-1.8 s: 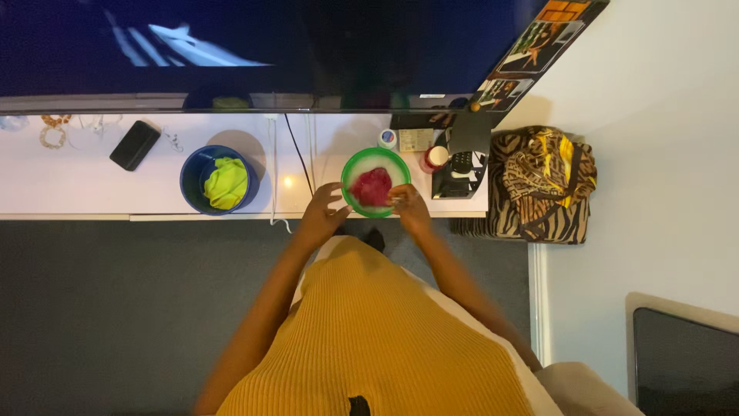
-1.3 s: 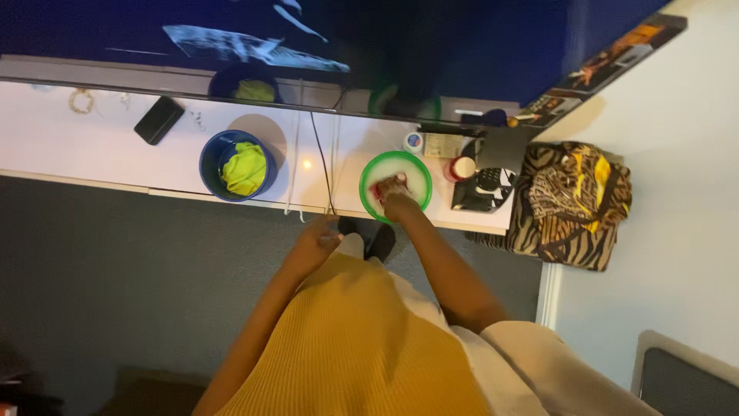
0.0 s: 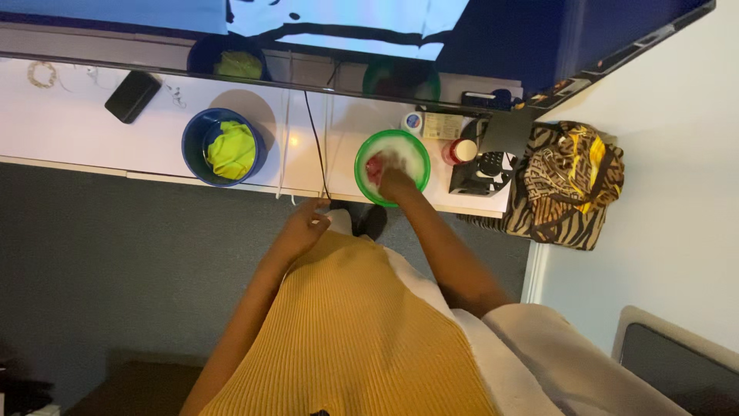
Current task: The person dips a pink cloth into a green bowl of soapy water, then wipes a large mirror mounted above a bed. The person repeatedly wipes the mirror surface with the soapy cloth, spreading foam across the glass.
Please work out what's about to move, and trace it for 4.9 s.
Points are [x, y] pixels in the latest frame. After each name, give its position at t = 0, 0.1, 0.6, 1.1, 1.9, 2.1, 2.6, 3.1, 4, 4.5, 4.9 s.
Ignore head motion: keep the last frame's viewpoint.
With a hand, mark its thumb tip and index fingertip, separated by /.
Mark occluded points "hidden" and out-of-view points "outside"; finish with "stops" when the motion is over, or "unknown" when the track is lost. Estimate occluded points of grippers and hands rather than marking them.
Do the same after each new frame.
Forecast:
pink cloth: [380, 170] [379, 171] [379, 167] [385, 163] [381, 172] [384, 166] [382, 168] [393, 167] [395, 171] [394, 166] [397, 174]
left hand: [329, 219]/[326, 203] [328, 218]/[326, 201] [323, 208]/[318, 196] [339, 204]/[336, 192] [314, 223]/[312, 209] [307, 224]/[307, 210] [324, 222]/[322, 211] [324, 218]/[323, 209] [344, 168]/[351, 167] [323, 173]/[333, 175] [325, 174]/[335, 178]
right hand: [380, 175]/[380, 165] [379, 181]/[379, 170] [384, 182]/[380, 166] [384, 169]/[393, 158] [376, 182]/[380, 167] [376, 178]/[381, 162] [374, 178]/[379, 159] [383, 179]/[380, 152] [413, 160]/[408, 156] [393, 155]/[395, 149] [386, 168]/[384, 161]

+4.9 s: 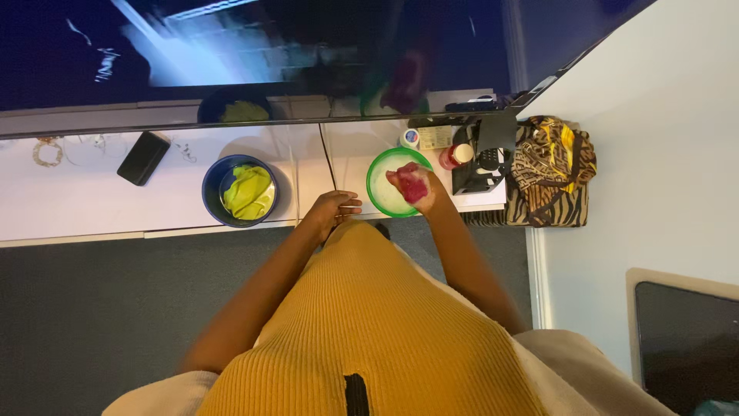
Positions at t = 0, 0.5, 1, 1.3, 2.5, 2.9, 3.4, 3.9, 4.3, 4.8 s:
right hand: [400, 179]/[397, 173] [403, 163]/[401, 164] [407, 163]/[407, 168] [397, 178]/[394, 173] [411, 160]/[403, 165] [407, 153]/[405, 162] [402, 170]/[403, 167] [410, 165]/[402, 164] stops

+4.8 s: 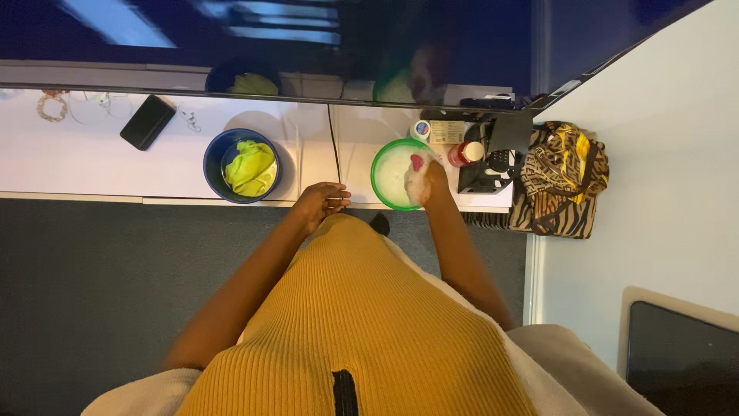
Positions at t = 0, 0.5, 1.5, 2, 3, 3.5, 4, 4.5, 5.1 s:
pink cloth: [417, 168] [410, 179] [411, 183] [416, 177] [427, 185] [421, 184] [434, 174] [437, 171] [409, 171]
right hand: [417, 156]/[410, 156] [405, 166]/[396, 161] [404, 166]/[407, 174] [410, 156]/[410, 160] [427, 165]/[424, 170] [421, 165]/[417, 166] [432, 154]/[426, 162] [424, 142]/[420, 149] [403, 160]/[401, 163]

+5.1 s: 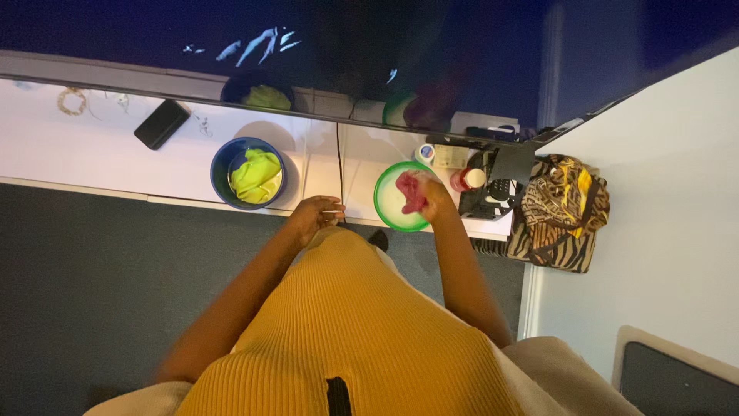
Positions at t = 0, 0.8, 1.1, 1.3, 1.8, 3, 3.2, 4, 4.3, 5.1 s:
pink cloth: [411, 192] [408, 189] [410, 190] [411, 189] [417, 197] [405, 197] [408, 199] [431, 190] [442, 186] [427, 189]
left hand: [330, 200]/[337, 200] [333, 203]/[341, 204] [331, 202]/[340, 204] [332, 200]/[340, 202] [336, 200]/[344, 200] [401, 182]/[395, 176] [420, 185]/[416, 179] [432, 181]/[430, 175] [434, 182]/[431, 177] [405, 192]/[412, 181]
right hand: [405, 180]/[404, 183] [422, 181]/[421, 172] [422, 182]/[421, 171] [425, 181]/[425, 172] [446, 181]/[443, 174] [421, 182]/[417, 170] [401, 198]/[408, 181] [422, 181]/[411, 178] [437, 181]/[411, 182] [431, 177]/[423, 164]

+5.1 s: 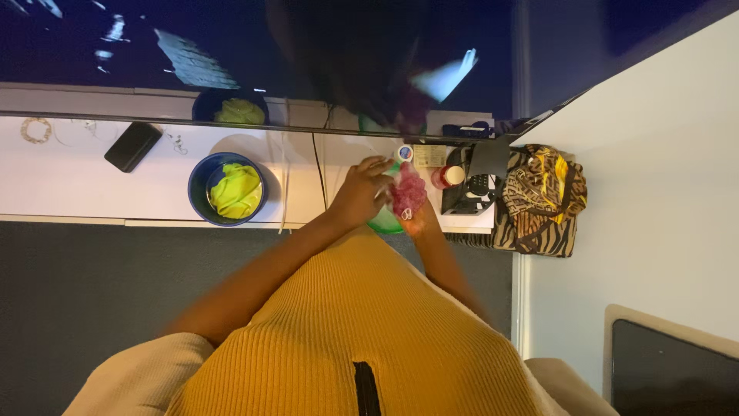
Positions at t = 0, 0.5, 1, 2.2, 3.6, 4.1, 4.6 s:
pink cloth: [408, 192] [403, 183] [407, 191] [398, 202] [396, 207] stops
left hand: [385, 197]/[392, 185] [387, 212]/[405, 190] [375, 223]/[397, 208] [366, 207]/[372, 198] [350, 209]/[361, 189] [346, 203]/[358, 183] [347, 194]/[360, 170]
right hand: [410, 179]/[402, 167] [402, 180]/[392, 173] [437, 179]/[396, 178] [403, 181]/[395, 177] [388, 200]/[384, 191] [383, 202]/[381, 191] [386, 207]/[387, 191]

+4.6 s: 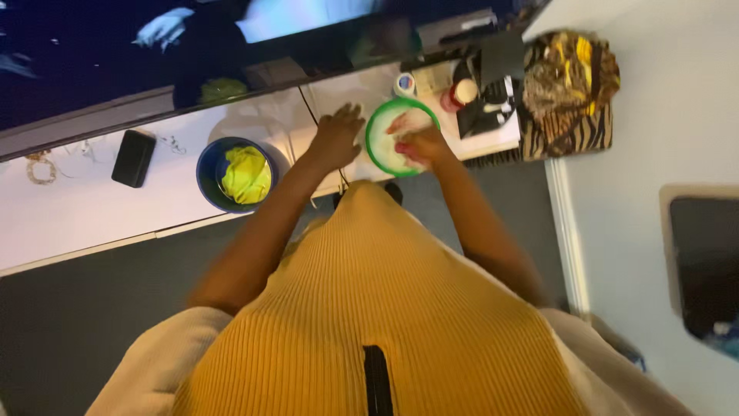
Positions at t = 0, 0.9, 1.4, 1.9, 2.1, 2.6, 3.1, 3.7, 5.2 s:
pink cloth: [405, 146] [410, 142] [418, 156] [484, 315] [506, 356] [496, 247] [473, 143] [409, 151] [419, 202]
left hand: [355, 149]/[362, 119] [361, 148]/[368, 117] [373, 139]/[380, 109] [417, 210]/[428, 190] [431, 231]/[442, 210] [377, 155]/[365, 159] [380, 157]/[376, 160] [371, 158]/[367, 156] [377, 146]/[374, 145]
right hand: [400, 150]/[396, 133] [398, 153]/[401, 140] [405, 172]/[404, 153] [491, 314]/[488, 278] [523, 362]/[513, 319] [513, 235]/[498, 211] [491, 121]/[475, 110] [410, 134]/[401, 138] [418, 187]/[405, 177]

